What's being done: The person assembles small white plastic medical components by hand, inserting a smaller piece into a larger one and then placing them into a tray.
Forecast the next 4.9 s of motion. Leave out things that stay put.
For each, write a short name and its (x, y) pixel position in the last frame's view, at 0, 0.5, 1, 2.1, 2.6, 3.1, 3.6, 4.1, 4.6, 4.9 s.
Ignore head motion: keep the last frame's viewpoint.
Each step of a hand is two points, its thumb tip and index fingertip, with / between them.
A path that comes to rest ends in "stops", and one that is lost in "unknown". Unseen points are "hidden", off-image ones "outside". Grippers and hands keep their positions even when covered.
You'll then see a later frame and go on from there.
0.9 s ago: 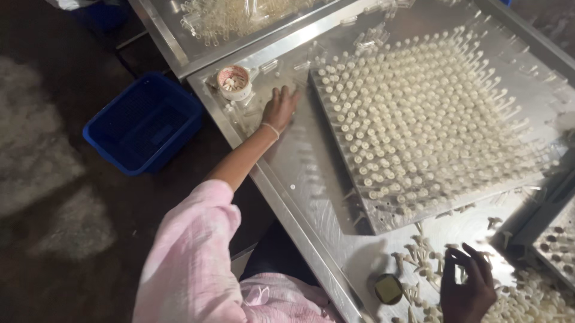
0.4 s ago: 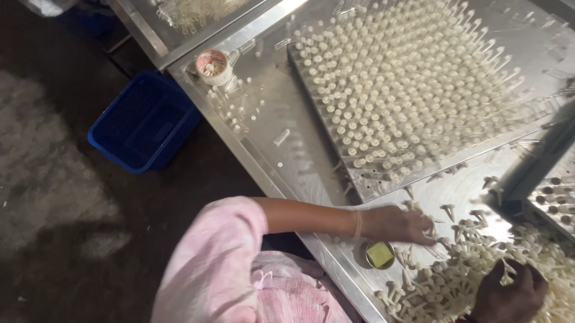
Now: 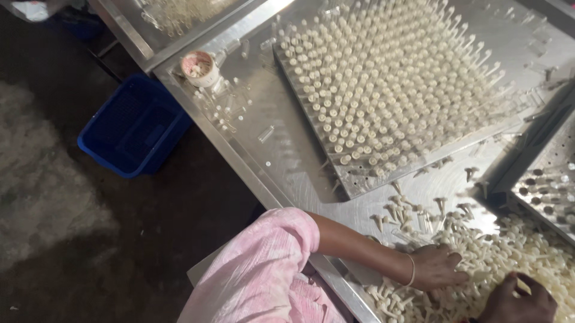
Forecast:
white plastic spike: hidden hidden hidden (357, 224) (356, 225) (366, 192) (375, 161) stops
clear plastic tube: hidden hidden (434, 235) (381, 233) (362, 230) (371, 195) (379, 160) stops
white plastic spike: hidden hidden hidden hidden hidden hidden (353, 221) (355, 228) (358, 236) hidden
clear plastic tube: hidden hidden hidden hidden hidden hidden (425, 234) (375, 241) (364, 239) (380, 195)
handful of white plastic spikes: hidden (464, 270) (386, 215) (335, 239) (329, 240) (336, 231) (335, 238) (329, 242) (332, 235) (334, 231)
left hand: (442, 294)/(467, 276) (469, 276)/(471, 262) (390, 201)/(398, 207) (350, 227)/(357, 229) (348, 227)/(355, 225) (341, 215)/(348, 220) (350, 223)/(357, 218) (348, 228)/(358, 226) (348, 233)/(356, 231) (338, 215)/(345, 210)
right hand: (514, 284)/(520, 285) (517, 280)/(523, 281) (433, 238)/(440, 234) (383, 245)/(388, 233) (371, 235)/(373, 225) (386, 173)/(389, 162) (425, 236)/(433, 231) (377, 253)/(378, 237) (367, 243)/(370, 236) (381, 206)/(383, 198)

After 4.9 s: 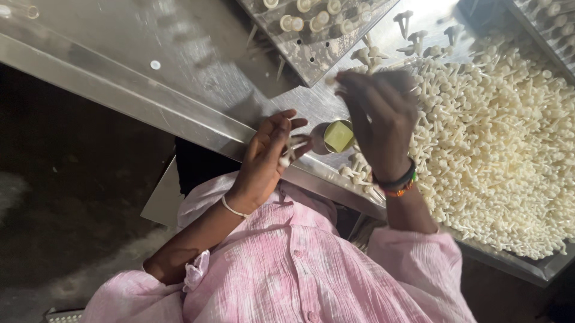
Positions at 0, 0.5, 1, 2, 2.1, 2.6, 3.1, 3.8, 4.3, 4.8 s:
white plastic spike: hidden (291, 137) (313, 136) (328, 150) (324, 147) (326, 96) (329, 37) hidden hidden hidden
clear plastic tube: hidden hidden (396, 127) (336, 155) (332, 151) (335, 100) (339, 37) hidden hidden hidden
white plastic spike: hidden hidden hidden (303, 150) (300, 147) (309, 139) (318, 132) (325, 142) (319, 139) (345, 85)
clear plastic tube: hidden hidden hidden hidden hidden hidden (378, 113) (355, 142) (331, 141) (355, 90)
handful of white plastic spikes: (289, 151) (290, 144) (305, 151) (295, 156) (293, 152) hidden hidden hidden hidden hidden
left hand: (286, 130)/(293, 114) (287, 131)/(303, 123) (310, 132)/(323, 131) (316, 155)/(322, 150) (315, 151)/(321, 144) (301, 134)/(308, 121) (313, 142)/(318, 128) (313, 146)/(322, 140) (311, 145)/(317, 137) (293, 124)/(286, 98)
right hand: (339, 97)/(340, 86) (359, 69)/(370, 52) (390, 133)/(403, 123) (336, 157)/(340, 149) (334, 152)/(338, 142) (346, 50)/(342, 37) (377, 122)/(386, 113) (357, 149)/(366, 139) (340, 148)/(341, 138) (353, 103)/(350, 87)

